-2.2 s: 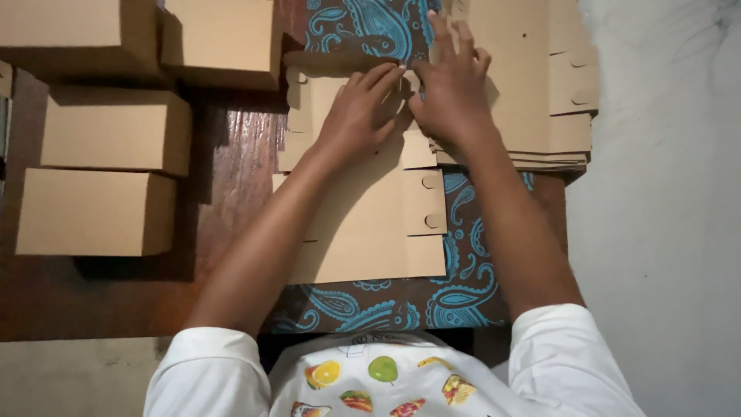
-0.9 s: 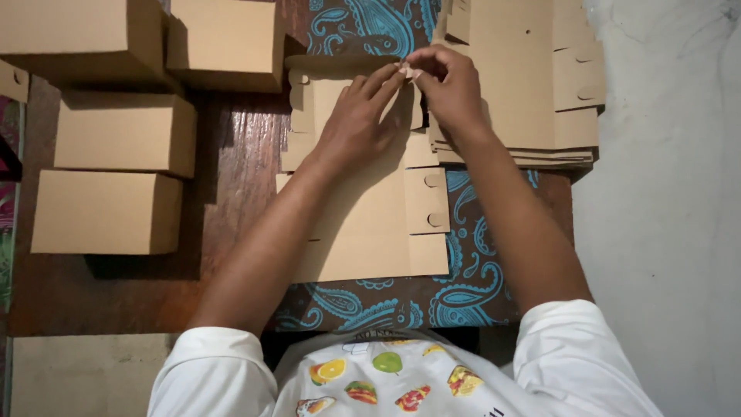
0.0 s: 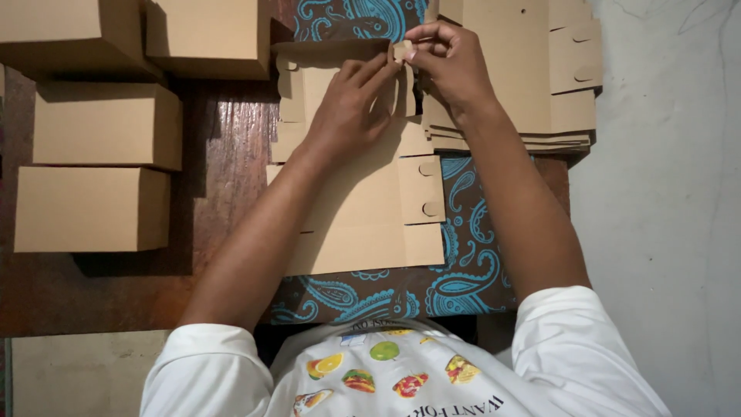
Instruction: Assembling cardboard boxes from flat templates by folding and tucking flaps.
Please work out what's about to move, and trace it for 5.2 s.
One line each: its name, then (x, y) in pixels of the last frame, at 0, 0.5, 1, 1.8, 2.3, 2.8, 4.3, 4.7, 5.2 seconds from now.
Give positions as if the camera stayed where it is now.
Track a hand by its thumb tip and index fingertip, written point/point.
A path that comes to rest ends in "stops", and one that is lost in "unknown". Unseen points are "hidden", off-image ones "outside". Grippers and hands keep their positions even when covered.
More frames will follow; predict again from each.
left hand: (386, 103)/(403, 58) (391, 104)/(397, 62) (395, 109)/(398, 60) (399, 119)/(392, 57) (404, 118)/(391, 48) (397, 119)/(398, 57) (402, 126)/(398, 66) (381, 91)/(387, 72) (321, 71)/(302, 11)
right hand: (402, 54)/(404, 39) (402, 51)/(406, 43) (398, 56)/(405, 42) (396, 52)/(407, 47) (396, 49)/(407, 44) (401, 48)/(408, 47) (399, 58)/(400, 48) (414, 61)/(402, 40) (348, 116)/(337, 91)

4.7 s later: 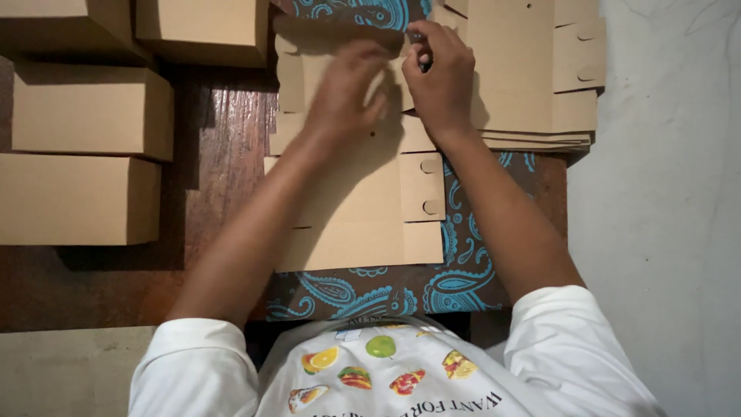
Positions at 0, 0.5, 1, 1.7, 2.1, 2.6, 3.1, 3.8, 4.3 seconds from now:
left hand: (384, 82)/(392, 63) (321, 58)/outside (293, 56)/outside (313, 33)/(317, 10) (295, 49)/(316, 37) (299, 78)/(309, 66) (292, 73)/(300, 56) (293, 63)/(299, 42) (296, 67)/(304, 43)
right hand: (419, 52)/(408, 29) (350, 106)/(339, 80) (347, 117)/(339, 90) (341, 115)/(329, 82) (339, 91)/(314, 30) (335, 92)/(313, 44) (337, 100)/(313, 45) (337, 97)/(316, 46) (332, 96)/(315, 43)

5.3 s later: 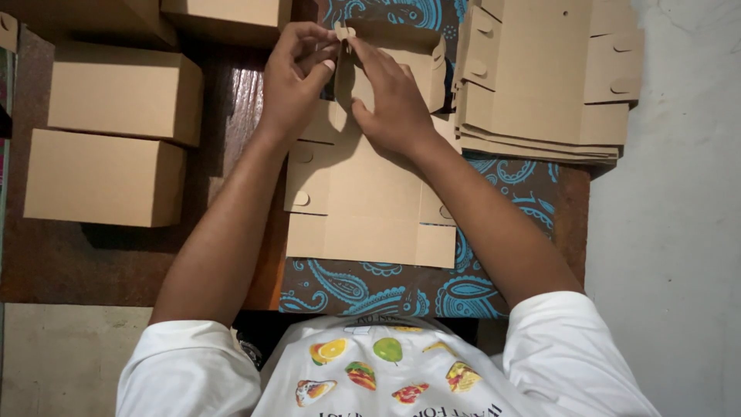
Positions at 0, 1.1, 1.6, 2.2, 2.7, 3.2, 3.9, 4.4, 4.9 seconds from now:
brown cardboard box template: (375, 145) (375, 145) (376, 145) (376, 144) (359, 116) (361, 118) (364, 118) (373, 113) (375, 115)
left hand: (330, 60)/(326, 39) (340, 72)/(342, 37) (342, 75)/(342, 36) (340, 77)/(353, 50) (316, 63)/(326, 28) (391, 207)/(405, 138) (392, 107)/(405, 74) (407, 124)/(410, 65) (421, 131)/(421, 70)
right hand: (355, 99)/(350, 39) (358, 108)/(352, 34) (355, 111)/(350, 38) (356, 115)/(356, 49) (456, 87)/(454, 58) (435, 92)/(430, 72) (448, 109)/(442, 98) (447, 99)/(436, 87) (420, 125)/(423, 107)

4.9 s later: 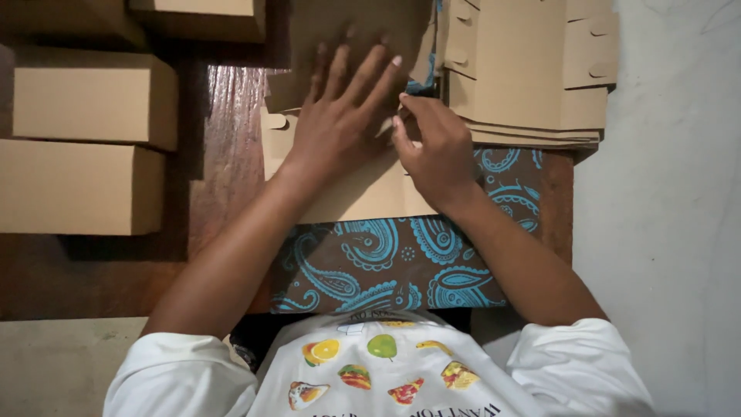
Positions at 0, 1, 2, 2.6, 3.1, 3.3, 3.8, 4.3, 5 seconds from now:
left hand: (401, 124)/(398, 61) (406, 134)/(411, 92) (398, 127)/(411, 101) (403, 131)/(412, 110) (404, 145)/(422, 108) (408, 148)/(422, 108) (400, 152)/(413, 112) (401, 159)/(409, 116) (401, 162)/(410, 111)
right hand: (399, 117)/(401, 99) (440, 111)/(420, 96) (426, 110)/(428, 82) (417, 104)/(424, 85) (419, 108)/(428, 88) (420, 105)/(428, 90) (427, 112)/(433, 83) (424, 108)/(427, 99) (417, 109)/(421, 105)

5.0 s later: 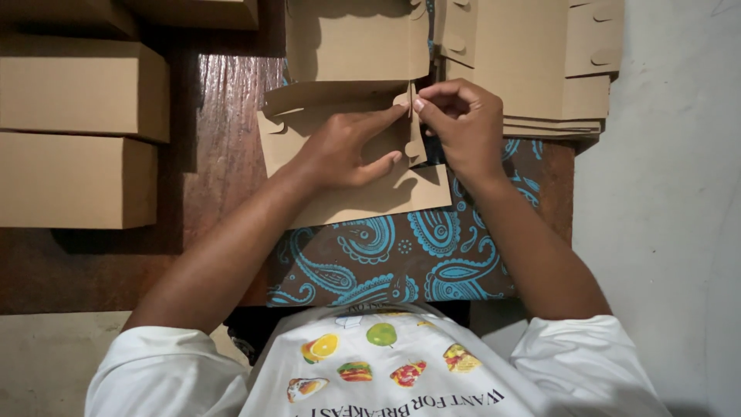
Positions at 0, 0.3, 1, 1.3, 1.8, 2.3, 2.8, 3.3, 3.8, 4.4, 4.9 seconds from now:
brown cardboard box template: (351, 103) (352, 103) (353, 100) (355, 100) (369, 90) (373, 93) stops
left hand: (398, 155)/(407, 102) (398, 155)/(408, 100) (399, 152)/(411, 105) (397, 145)/(399, 124) (310, 102)/(267, 97) (299, 119)/(284, 105) (332, 129)/(318, 121) (312, 139)/(302, 99) (302, 109)/(305, 87) (309, 108)/(301, 81) (313, 101)/(300, 83)
right hand: (414, 100)/(418, 96) (414, 99)/(417, 94) (408, 100)/(412, 85) (431, 107)/(421, 85) (428, 85)/(434, 76) (332, 148)/(339, 138) (345, 144)/(330, 98) (338, 141)/(324, 104) (338, 138)/(322, 106) (332, 140)/(314, 109) (335, 138)/(320, 104)

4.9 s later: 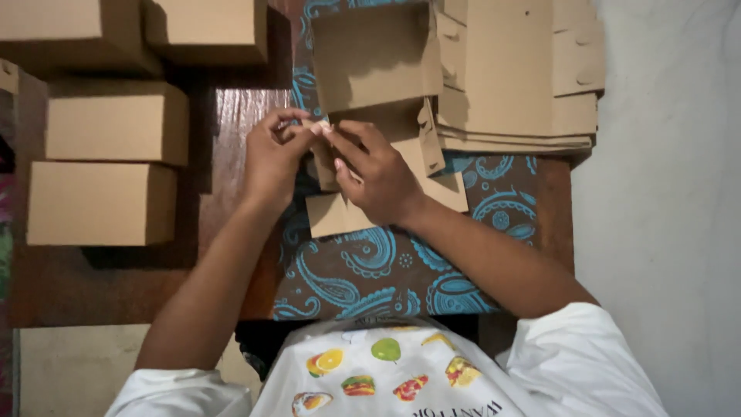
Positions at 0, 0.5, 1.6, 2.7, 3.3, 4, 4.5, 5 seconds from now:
left hand: (318, 128)/(307, 112) (313, 127)/(304, 111) (317, 126)/(300, 118) (318, 124)/(303, 119) (322, 126)/(306, 122) (322, 126)/(311, 123) (326, 128)/(313, 128) (329, 129)/(318, 128)
right hand: (339, 160)/(324, 130) (337, 160)/(325, 132) (341, 136)/(338, 123) (344, 139)/(334, 125) (346, 145)/(337, 130) (339, 143)/(344, 134) (341, 146)/(342, 143) (333, 150)/(337, 140)

